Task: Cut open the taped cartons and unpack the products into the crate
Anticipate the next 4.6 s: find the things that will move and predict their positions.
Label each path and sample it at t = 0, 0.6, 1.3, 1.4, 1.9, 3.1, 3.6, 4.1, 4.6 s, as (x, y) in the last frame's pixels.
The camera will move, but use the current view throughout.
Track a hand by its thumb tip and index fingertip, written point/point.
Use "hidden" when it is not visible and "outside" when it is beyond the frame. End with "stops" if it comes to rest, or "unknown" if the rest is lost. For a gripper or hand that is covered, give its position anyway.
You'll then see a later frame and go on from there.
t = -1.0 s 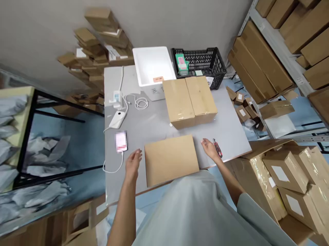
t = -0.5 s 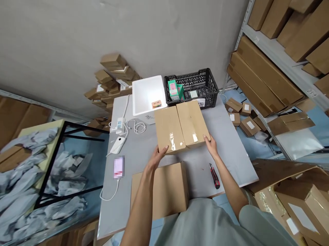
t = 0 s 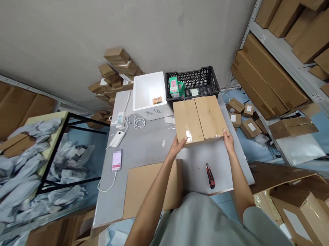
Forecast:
large taped cardboard carton: (200, 121) (198, 113) stops
small flat cardboard carton: (151, 187) (151, 187) (148, 196) (145, 200) (142, 200) (123, 208) (121, 208) (120, 208) (123, 206)
red and black box cutter: (210, 176) (210, 173) (185, 173) (187, 177) (189, 196) (131, 202) (130, 202) (129, 202) (124, 203)
left hand: (188, 136)/(182, 133) (146, 175)/(138, 169) (123, 177)/(134, 176) (119, 185)/(130, 180) (119, 216)/(123, 203) (115, 217)/(126, 193) stops
right hand: (224, 129)/(222, 128) (206, 176)/(210, 172) (181, 170)/(184, 175) (183, 177)/(186, 180) (182, 202)/(189, 199) (127, 207)/(131, 200) (127, 206)/(130, 200) (126, 205)/(130, 200) (122, 209)/(121, 205)

